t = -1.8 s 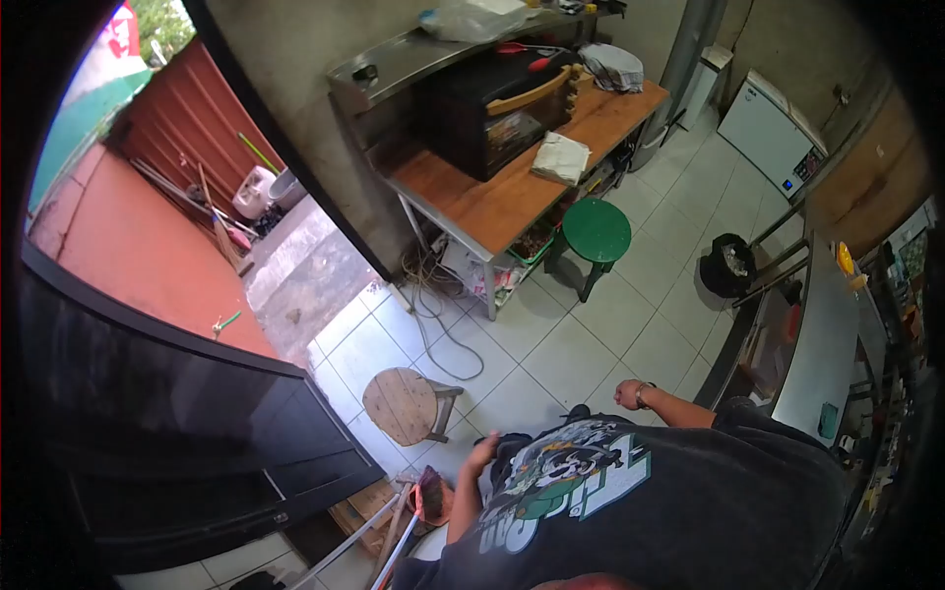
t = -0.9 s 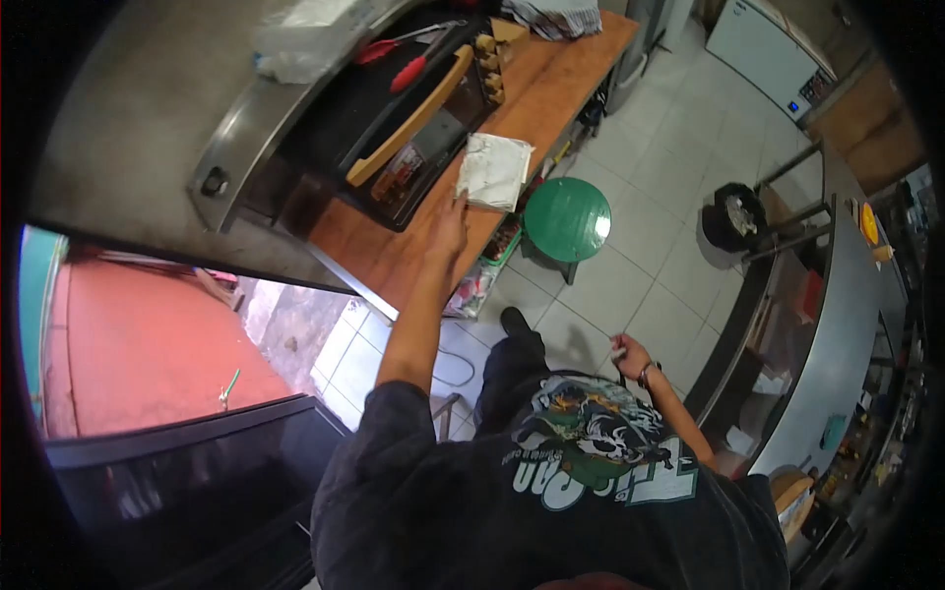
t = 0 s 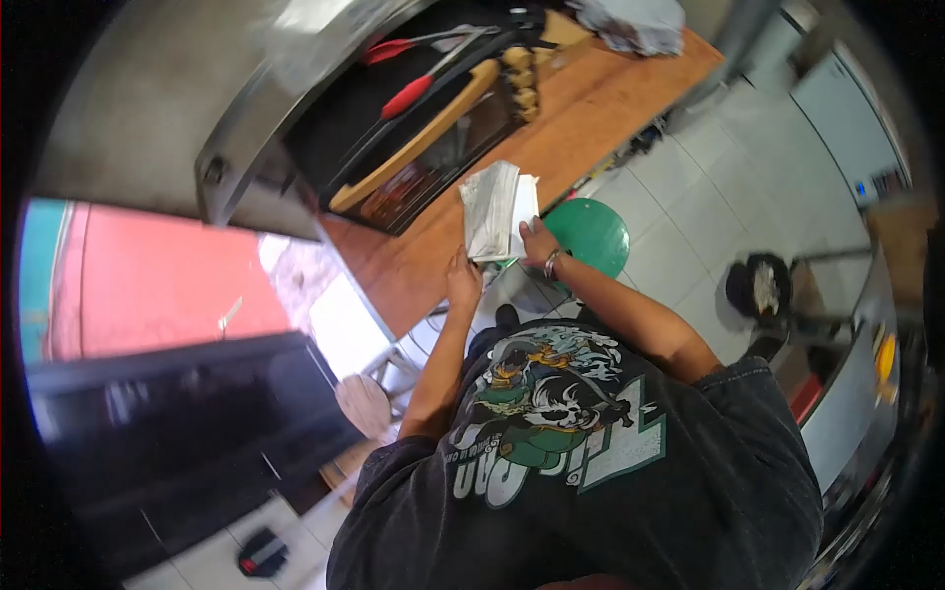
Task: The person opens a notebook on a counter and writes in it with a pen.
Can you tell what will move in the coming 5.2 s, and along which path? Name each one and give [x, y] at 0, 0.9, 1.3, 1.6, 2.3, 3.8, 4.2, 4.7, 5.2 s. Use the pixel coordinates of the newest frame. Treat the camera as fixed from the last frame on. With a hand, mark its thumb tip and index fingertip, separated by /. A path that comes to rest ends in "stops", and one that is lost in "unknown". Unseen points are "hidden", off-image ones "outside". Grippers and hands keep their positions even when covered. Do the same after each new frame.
white notebook: [498, 212] [415, 271] stops
yellow and black pen: hidden [435, 255] [508, 256] [539, 278] [517, 276] [515, 304] [506, 303] [512, 270] [477, 271]
left hand: [473, 265]/[465, 245] [453, 307]/[444, 302] [456, 306]/[440, 286] [485, 308]/[474, 291] [506, 304]/[503, 300] [508, 312]/[510, 299] [505, 312]/[507, 295] [460, 313]/[438, 279] [450, 310]/[435, 281]
right hand: [518, 222]/[531, 219] [447, 281]/[443, 269] [520, 266]/[515, 255] [534, 291]/[532, 282] [506, 285]/[509, 285] [529, 303]/[509, 296] [516, 305]/[504, 282] [512, 285]/[505, 255] [481, 274]/[460, 254]

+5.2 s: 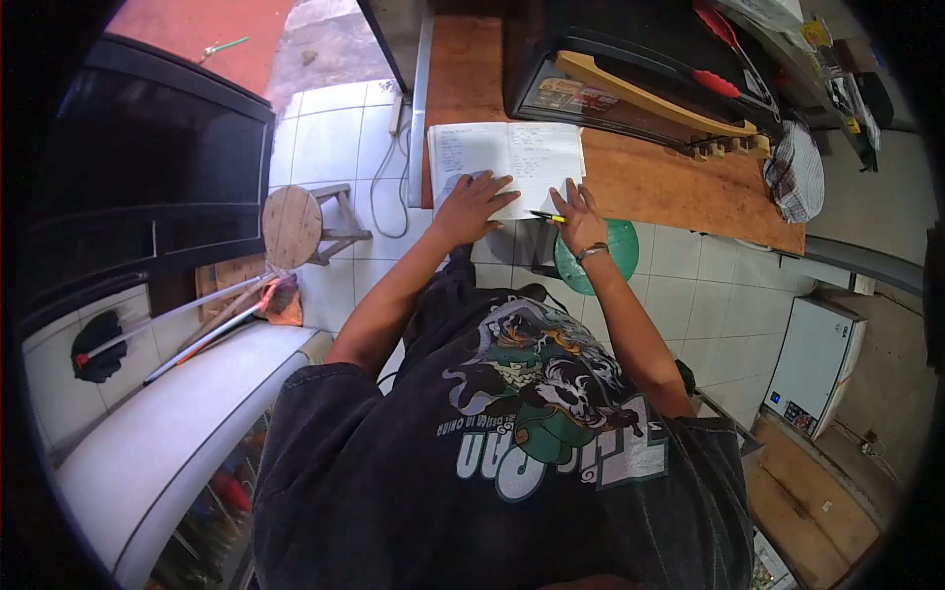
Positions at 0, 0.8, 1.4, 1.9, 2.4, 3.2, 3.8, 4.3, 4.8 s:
white notebook: [508, 170] [506, 167] [505, 167] [506, 167] [507, 167] [506, 165] [531, 173] [698, 214] [729, 195]
yellow and black pen: [552, 217] [552, 215] [552, 212] [553, 213] [553, 213] [587, 204] [606, 209] [730, 254] [757, 219]
left hand: [502, 228]/[518, 193] [489, 214]/[517, 192] [490, 220]/[520, 192] [491, 222]/[520, 193] [490, 222]/[519, 193] [489, 220]/[520, 193] [510, 232]/[543, 206] [673, 253]/[702, 238] [724, 240]/[737, 216]
right hand: [553, 222]/[552, 189] [552, 222]/[553, 190] [553, 223]/[553, 189] [553, 223]/[553, 190] [552, 222]/[555, 189] [580, 208]/[586, 198] [590, 210]/[603, 214] [720, 251]/[723, 258] [756, 223]/[756, 227]

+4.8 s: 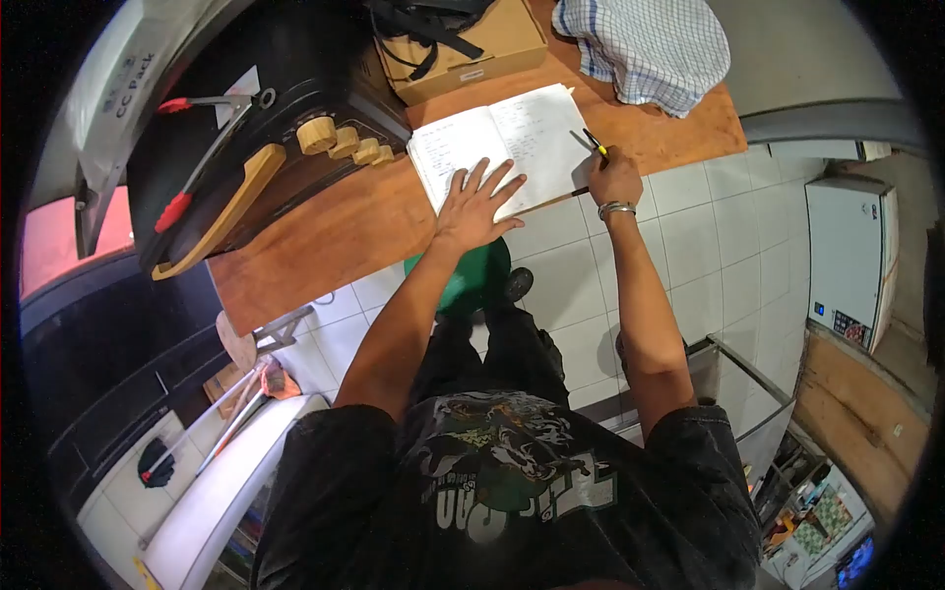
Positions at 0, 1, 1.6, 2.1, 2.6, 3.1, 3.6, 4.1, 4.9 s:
white notebook: [501, 152] [493, 167] [518, 195] stops

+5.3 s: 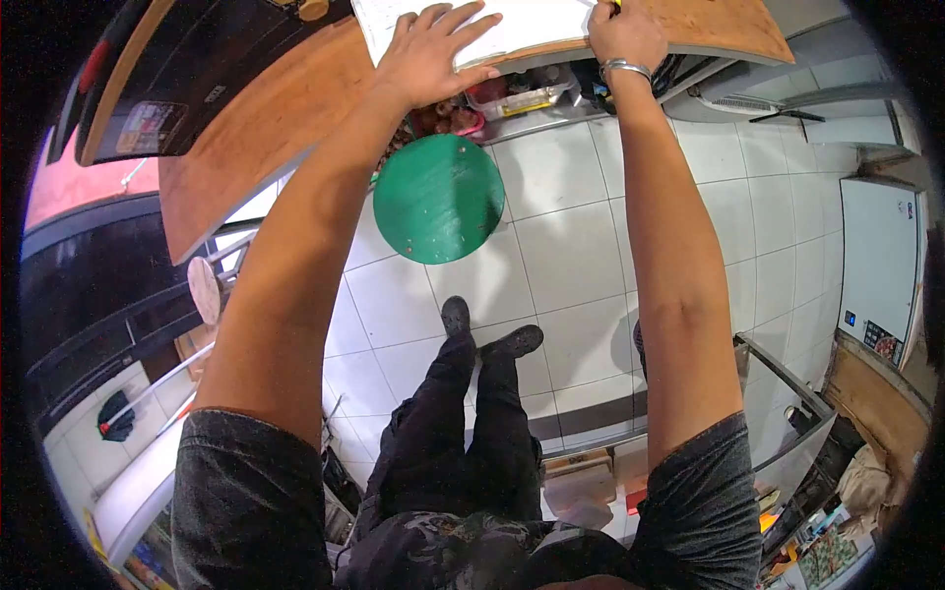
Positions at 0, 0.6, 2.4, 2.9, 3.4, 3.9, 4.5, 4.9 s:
white notebook: [477, 19] [477, 22] hidden [478, 4] [395, 68] stops
yellow and black pen: [616, 3] [616, 7] [561, 297] [530, 455] hidden hidden hidden hidden
left hand: [492, 71]/[494, 14] [491, 72]/[492, 14] [486, 72]/[489, 15] [451, 73]/[456, 16] [353, 450]/[357, 432] [307, 436]/[311, 433] [347, 450]/[355, 445] [305, 471]/[336, 449]
right hand: outside/[622, 12] [606, 3]/[622, 17] [547, 293]/[554, 286] [521, 456]/[524, 455] [495, 476]/[506, 475] [421, 376]/[444, 358] [368, 388]/[373, 379] [367, 397]/[373, 387]

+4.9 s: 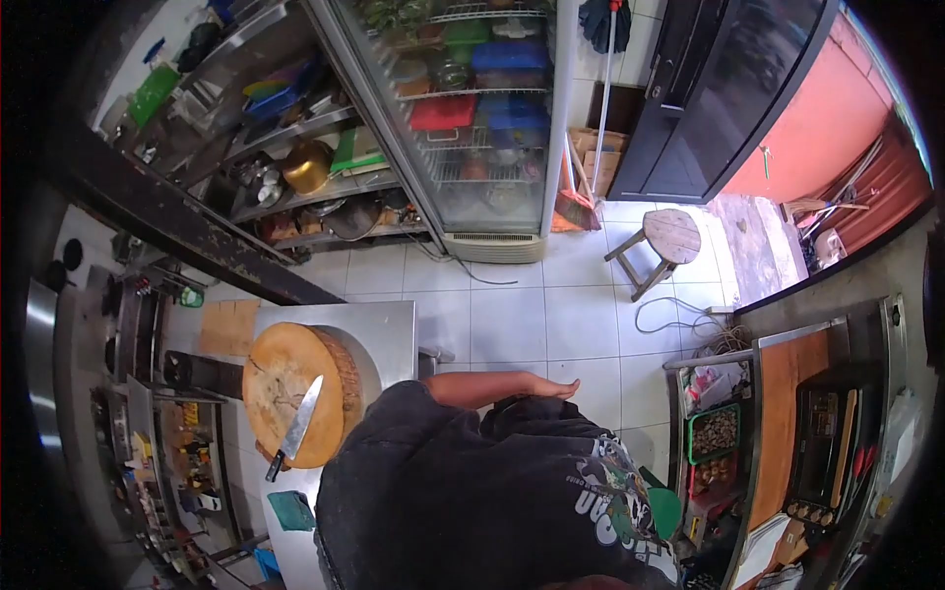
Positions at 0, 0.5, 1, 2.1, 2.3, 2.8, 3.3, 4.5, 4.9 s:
yellow and black pen: hidden hidden [676, 410] [650, 502] [645, 520] outside outside outside outside
left hand: [580, 387]/[571, 406] [597, 396]/[597, 392] [676, 337]/[685, 314] [702, 466]/[705, 470] [697, 489]/[694, 490] [558, 561]/[557, 540] outside/[534, 586] [565, 576]/[555, 562] [561, 568]/[558, 552]
right hand: [627, 469]/[630, 473] [623, 466]/[627, 470] [653, 401]/[665, 392] [652, 479]/[638, 496] [647, 503]/[629, 510] outside outside outside outside

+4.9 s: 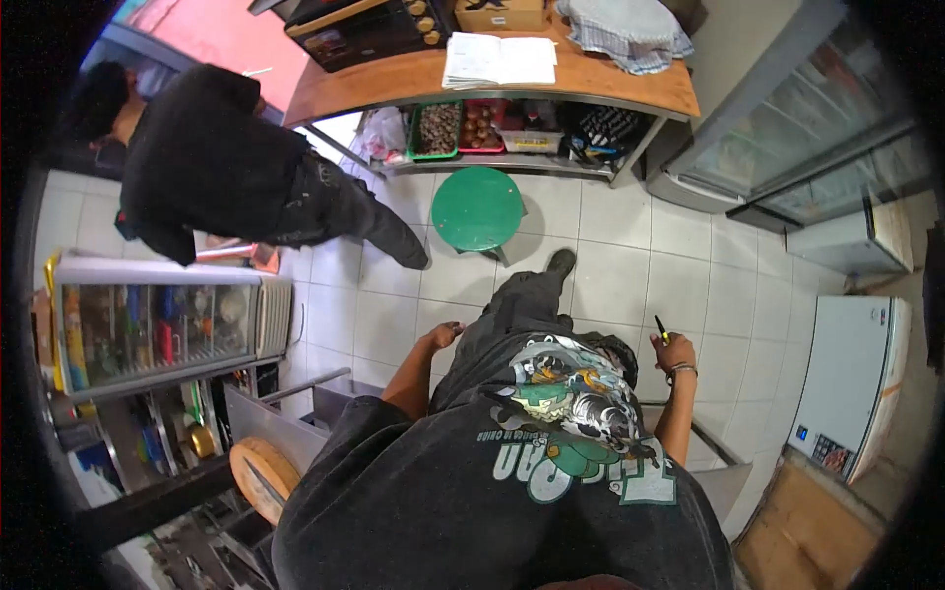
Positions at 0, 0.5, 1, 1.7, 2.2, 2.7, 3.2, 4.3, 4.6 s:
white notebook: [501, 60] [501, 60] [494, 54] [528, 60] stops
yellow and black pen: [663, 333] [664, 302] [557, 79] [602, 58] [586, 54] [573, 63] [590, 62] [578, 62] [575, 62]
left hand: [468, 327]/[464, 324] [460, 277]/[452, 273] [499, 86]/[501, 60] [539, 81]/[535, 61] [532, 85]/[537, 63] [532, 91]/[542, 68] [535, 85]/[541, 67] [541, 89]/[545, 68] [542, 89]/[544, 70]
right hand: [652, 335]/[664, 348] [655, 306]/[668, 317] [540, 81]/[559, 81] [590, 56]/[604, 59] [583, 41]/[567, 64] [555, 65]/[555, 60] [574, 60]/[575, 56] [557, 66]/[558, 64] [553, 66]/[556, 65]

